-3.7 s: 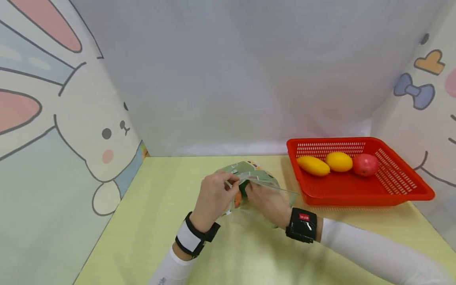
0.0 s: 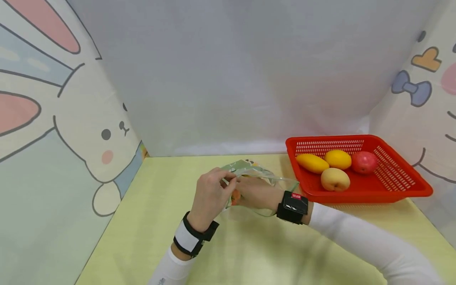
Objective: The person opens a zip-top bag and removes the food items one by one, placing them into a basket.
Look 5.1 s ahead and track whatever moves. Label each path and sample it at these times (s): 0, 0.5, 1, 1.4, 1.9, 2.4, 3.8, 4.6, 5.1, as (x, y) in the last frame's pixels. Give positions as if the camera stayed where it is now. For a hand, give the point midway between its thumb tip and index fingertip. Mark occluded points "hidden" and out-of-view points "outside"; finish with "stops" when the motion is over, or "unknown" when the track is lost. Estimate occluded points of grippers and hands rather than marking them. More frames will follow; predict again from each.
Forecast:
red-orange apple: (235, 196) (236, 197) (237, 197) (238, 197) (266, 205) (310, 180) stops

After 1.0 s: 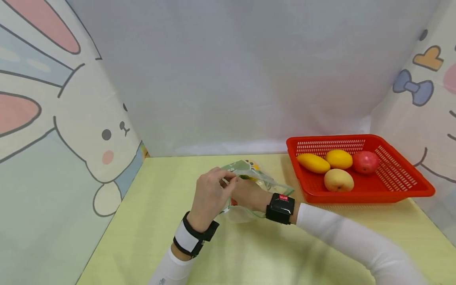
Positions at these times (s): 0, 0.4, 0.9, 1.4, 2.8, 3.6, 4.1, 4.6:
red-orange apple: (238, 198) (239, 198) (267, 205) (311, 181) stops

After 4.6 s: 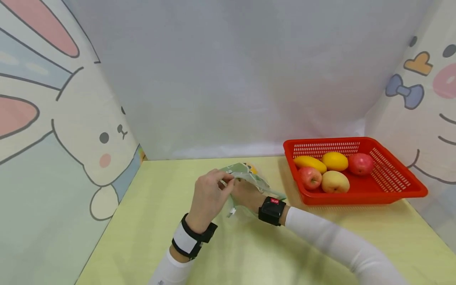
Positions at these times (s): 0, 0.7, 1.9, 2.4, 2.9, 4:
clear zip-top bag with green print: (249, 184) (251, 187) (256, 192) (256, 191) (257, 192) (248, 175)
dark green avocado: hidden (250, 192) (317, 184) (316, 187) hidden (323, 189)

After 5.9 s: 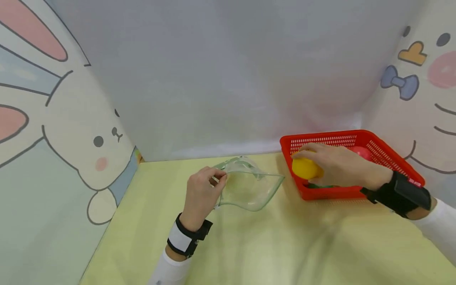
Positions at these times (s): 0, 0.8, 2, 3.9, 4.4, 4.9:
clear zip-top bag with green print: (247, 184) (247, 184) (248, 185) (237, 175) (232, 168) (246, 169)
plump yellow mango: (306, 168) (358, 167) (366, 176) stops
right hand: (306, 173) (352, 167) (292, 172) unknown

